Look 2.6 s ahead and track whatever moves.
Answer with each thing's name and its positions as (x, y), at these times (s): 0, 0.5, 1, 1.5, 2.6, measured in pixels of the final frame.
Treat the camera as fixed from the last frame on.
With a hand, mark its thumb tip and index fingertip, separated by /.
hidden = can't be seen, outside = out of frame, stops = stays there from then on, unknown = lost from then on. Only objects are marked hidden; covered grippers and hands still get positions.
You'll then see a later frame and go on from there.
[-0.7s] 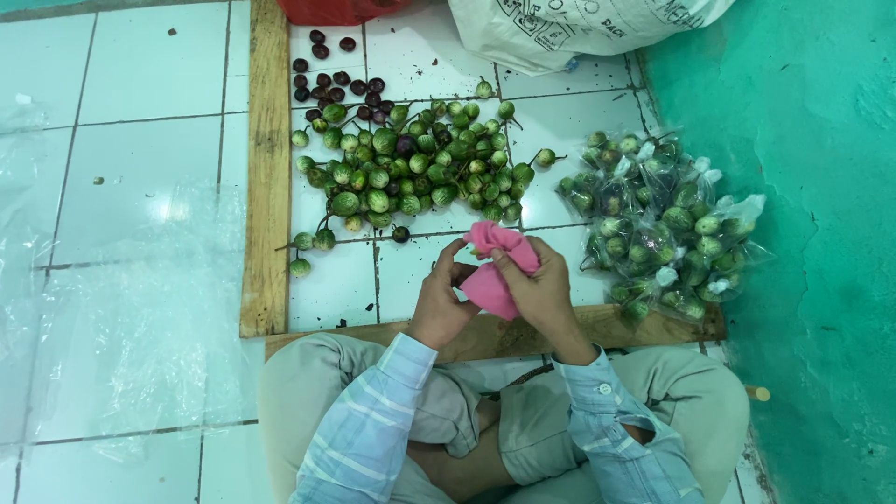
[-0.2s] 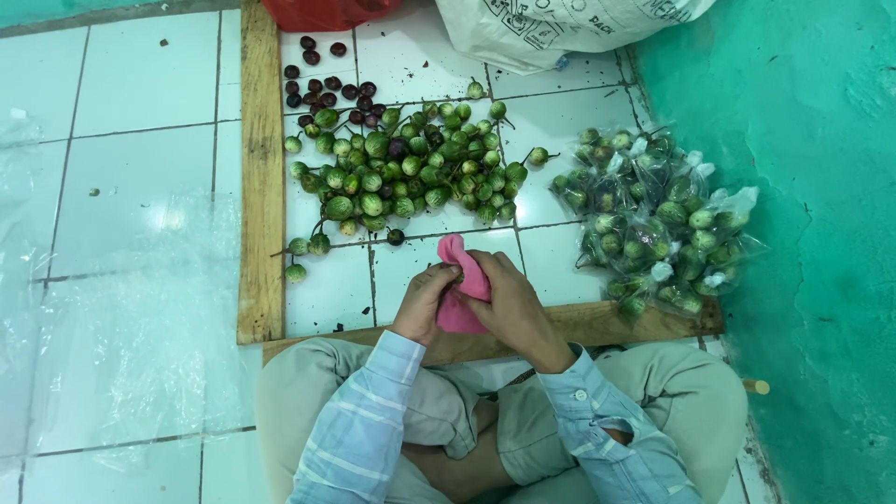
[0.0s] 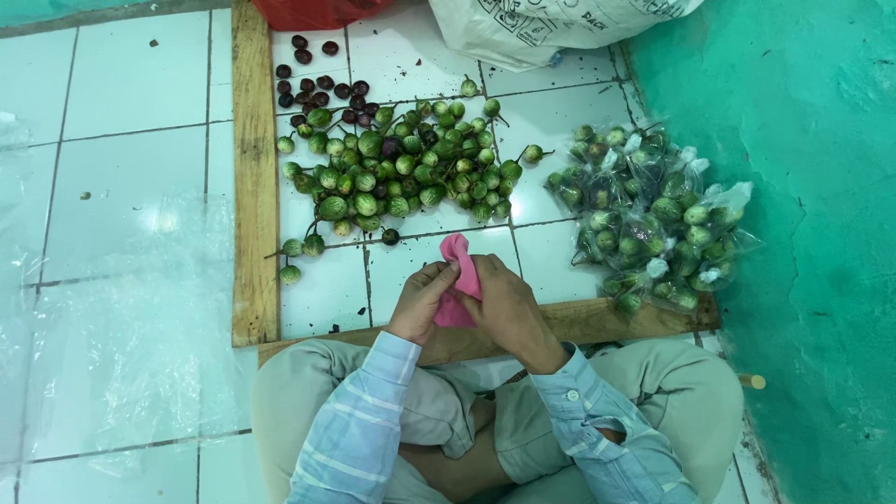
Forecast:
pink cloth: (456, 280) (464, 287) (472, 281) (481, 269) (462, 295)
left hand: (462, 265)/(460, 273) (460, 260)/(456, 256) (463, 278)/(470, 255) (457, 260)/(460, 249) (457, 258)/(458, 257)
right hand: (464, 293)/(466, 266) (469, 291)/(472, 280) (463, 246)/(464, 261) (490, 229)/(472, 245) (465, 298)/(467, 293)

